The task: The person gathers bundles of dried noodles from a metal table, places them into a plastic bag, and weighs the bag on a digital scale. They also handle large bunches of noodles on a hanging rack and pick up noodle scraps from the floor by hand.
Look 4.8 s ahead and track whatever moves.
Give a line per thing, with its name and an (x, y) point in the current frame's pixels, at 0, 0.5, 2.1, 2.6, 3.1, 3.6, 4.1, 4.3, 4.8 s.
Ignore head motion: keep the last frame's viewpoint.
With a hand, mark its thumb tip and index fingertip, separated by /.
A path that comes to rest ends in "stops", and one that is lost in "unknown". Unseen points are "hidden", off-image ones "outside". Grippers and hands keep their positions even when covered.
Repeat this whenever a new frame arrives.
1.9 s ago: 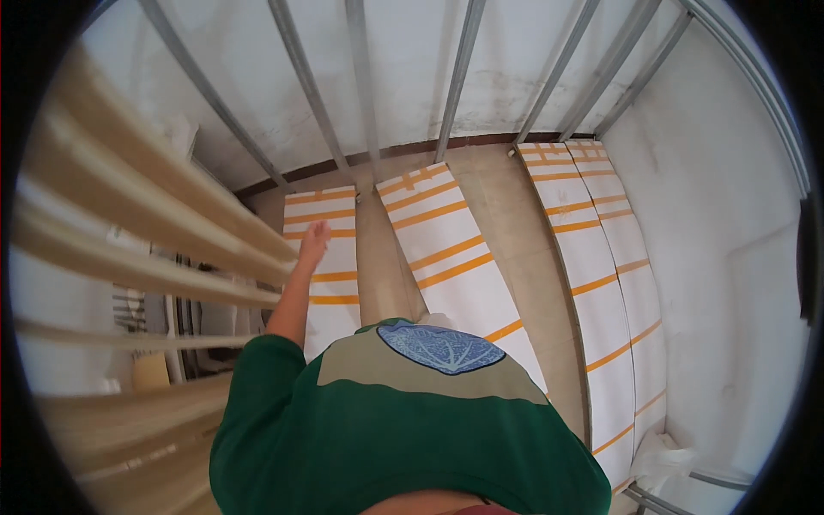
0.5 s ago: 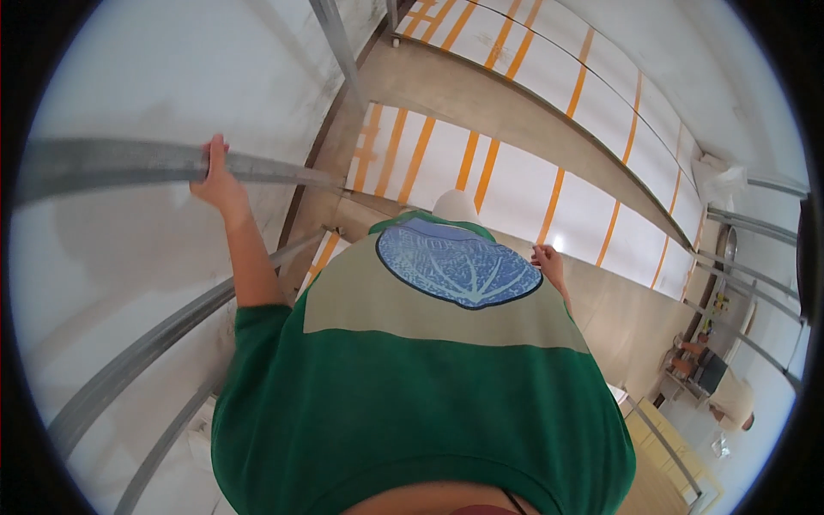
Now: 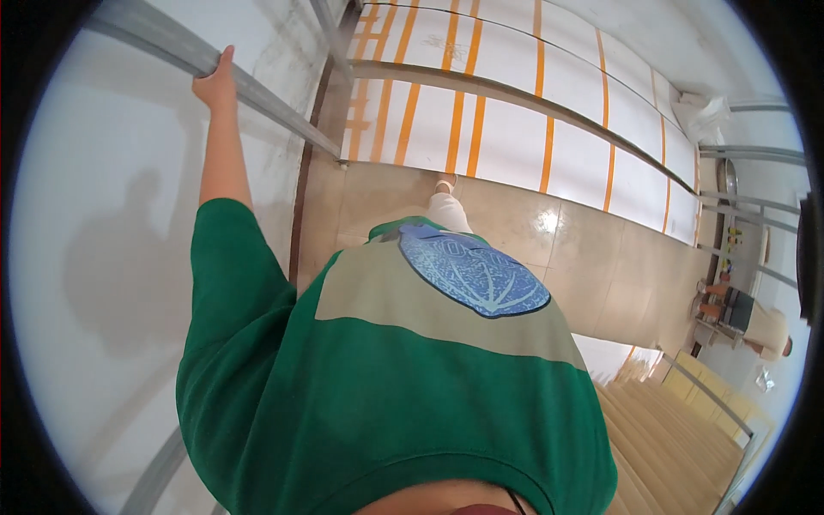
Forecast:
tangled bunch of noodle scraps: hidden (455, 40) (455, 40) (455, 40) (455, 40) (460, 46) (433, 71) (424, 86) (401, 88)
left hand: (233, 47)/(223, 56) (218, 28)/(207, 34) (352, 126)/(351, 125) (419, 151)/(419, 149) (406, 158)/(407, 158) (411, 141)/(412, 143) (426, 94)/(427, 100) (421, 107)/(421, 110) (398, 115)/(400, 117)
right hand: (526, 292)/(525, 294) (538, 182)/(535, 185) (514, 142)/(515, 146) (479, 85)/(483, 83) (459, 75)/(478, 69) (468, 74)/(470, 75) (438, 109)/(439, 107) (426, 123)/(430, 120) (447, 65)/(447, 57)

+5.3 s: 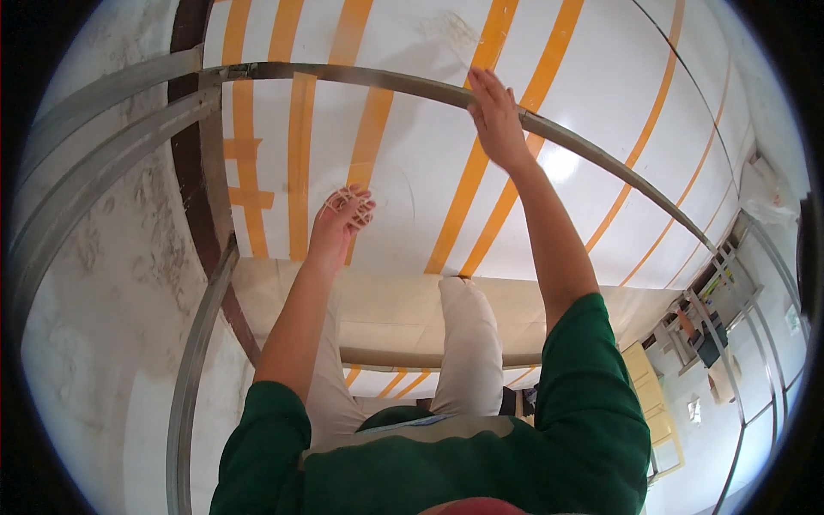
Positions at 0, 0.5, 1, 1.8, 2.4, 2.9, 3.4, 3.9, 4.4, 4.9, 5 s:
tangled bunch of noodle scraps: (350, 206) (360, 211) (360, 249) (576, 506) (553, 447) (687, 408) (749, 345) (719, 337) (720, 320) (731, 320) (731, 323)
left hand: (354, 199)/(359, 188) (360, 201)/(365, 192) (360, 220)/(366, 210) (555, 395)/(556, 371) (539, 402)/(537, 355) (717, 373)/(715, 310) (756, 310)/(751, 301) (729, 325)/(725, 318) (730, 313)/(726, 306) (738, 308)/(735, 305) (738, 310)/(736, 306)
right hand: (473, 109)/(471, 77) (454, 79)/(459, 69) (471, 153)/(481, 154) (546, 405)/(548, 405) (502, 416)/(505, 412) (457, 411)/(455, 408) (485, 390)/(478, 392) (529, 377)/(525, 378) (580, 363)/(577, 364) (586, 360)/(583, 361) (574, 358)/(571, 358)

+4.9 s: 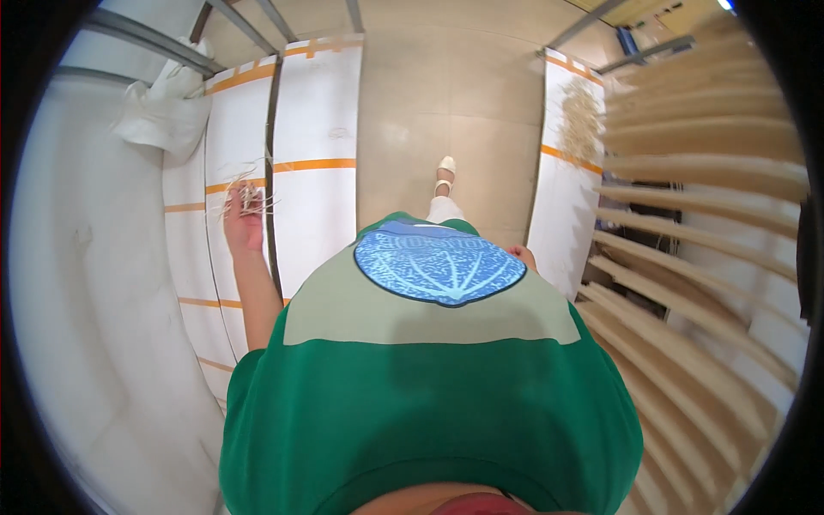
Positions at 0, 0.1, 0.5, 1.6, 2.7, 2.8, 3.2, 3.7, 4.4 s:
tangled bunch of noodle scraps: (249, 197) (249, 196) (275, 129) (317, 194) (351, 146) (350, 148) (354, 154) (355, 151) (369, 154)
left hand: (233, 194)/(240, 186) (234, 194)/(239, 187) (264, 128)/(268, 124) (313, 198)/(312, 196) (342, 152)/(346, 152) (341, 154)/(345, 154) (345, 161)/(348, 159) (347, 157)/(349, 156) (363, 159)/(365, 158)
right hand: (503, 251)/(506, 253) (509, 255)/(511, 258) (553, 169)/(553, 171) (415, 73)/(419, 69) (373, 78)/(372, 75) (366, 75)/(364, 70) (370, 62)/(365, 47) (377, 76)/(372, 71) (364, 93)/(350, 84)

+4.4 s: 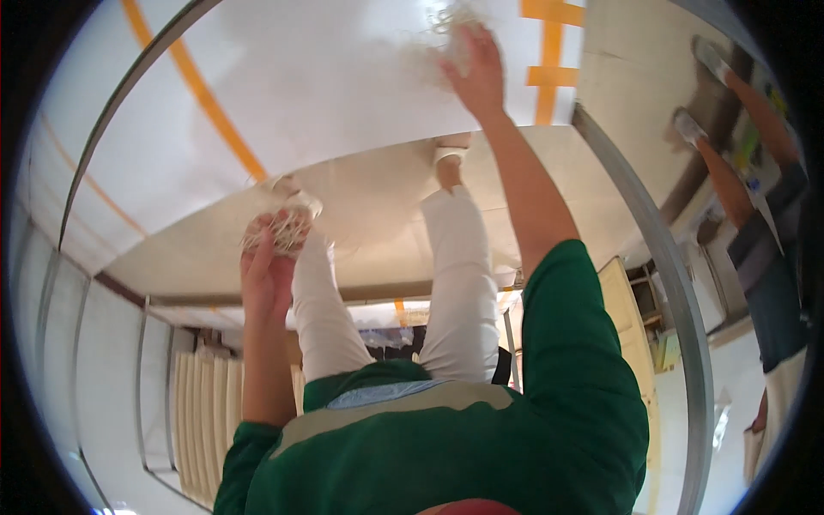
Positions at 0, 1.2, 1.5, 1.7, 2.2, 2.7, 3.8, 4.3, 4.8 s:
tangled bunch of noodle scraps: (279, 225) (357, 137) (385, 75) (407, 64) (406, 55) (415, 41) (403, 47) (466, 75) (547, 119)
left hand: (265, 233)/(272, 213) (370, 136)/(373, 134) (407, 89)/(400, 78) (384, 76)/(347, 62) (394, 65)/(372, 65) (391, 63)/(382, 62) (399, 66)/(385, 52) (404, 96)/(405, 73) (396, 79)/(406, 69)
right hand: (449, 58)/(470, 29) (500, 84)/(526, 69) (472, 75)/(516, 57) (458, 80)/(495, 67) (429, 68)/(449, 69) (423, 68)/(437, 66) (411, 66)/(419, 48) (477, 89)/(468, 74) (563, 136)/(544, 108)

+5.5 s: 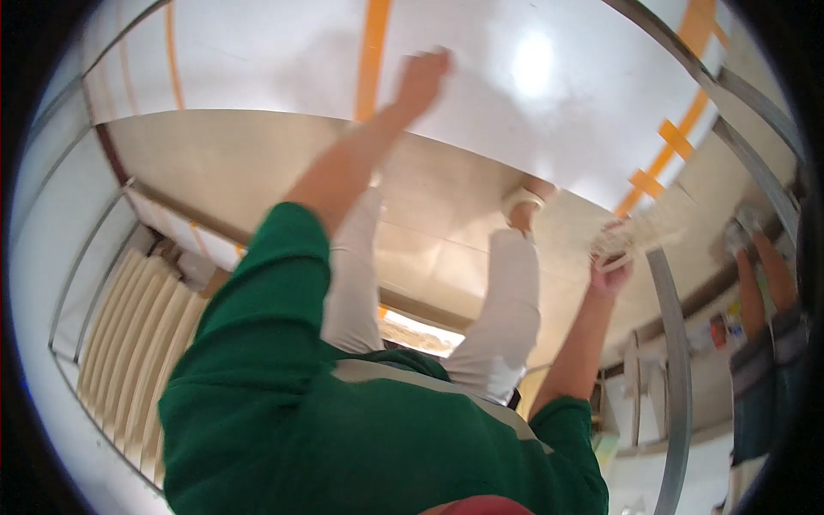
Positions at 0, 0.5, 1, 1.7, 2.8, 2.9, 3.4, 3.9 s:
tangled bunch of noodle scraps: (627, 239) (640, 235) (630, 232) (648, 218) (545, 367) (531, 375) (551, 385) (621, 410)
single dried noodle strand: hidden hidden hidden hidden (225, 123) (256, 102) (490, 143) (696, 256)
left hand: (443, 69)/(450, 66) (295, 83)/(298, 77) (289, 55)/(284, 65) (309, 97)/(306, 104) (239, 153)/(234, 148) (259, 129)/(252, 124) (339, 77)/(322, 70) (656, 254)/(653, 234)
right hand: (630, 253)/(623, 220) (634, 251)/(627, 216) (630, 246)/(631, 201) (651, 233)/(649, 189) (525, 382)/(535, 364) (516, 384)/(524, 370) (539, 388)/(545, 382) (609, 415)/(616, 410)

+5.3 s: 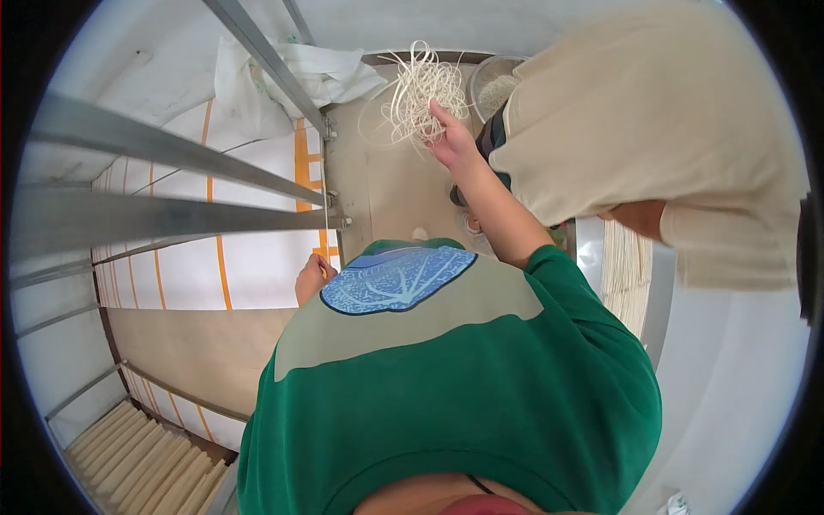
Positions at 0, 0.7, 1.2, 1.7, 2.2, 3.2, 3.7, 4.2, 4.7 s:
tangled bunch of noodle scraps: (422, 95) (483, 57) hidden hidden hidden hidden hidden hidden hidden
single dried noodle strand: (326, 225) (290, 176) (410, 8) (550, 35) hidden hidden hidden hidden hidden
left hand: (329, 268)/(324, 268) (311, 228)/(304, 227) (389, 22)/(384, 23) (528, 26)/(522, 25) (588, 22)/(586, 31) (608, 309)/(608, 304) (597, 320)/(596, 314) (547, 311)/(561, 305) (571, 309)/(568, 304)
right hand: (435, 106)/(423, 104) (503, 73)/(494, 84) (486, 73)/(486, 77) (523, 61)/(525, 66) (439, 123)/(439, 128) (397, 324)/(387, 318) (397, 399)/(389, 394) (503, 454)/(503, 451) (549, 464)/(550, 462)

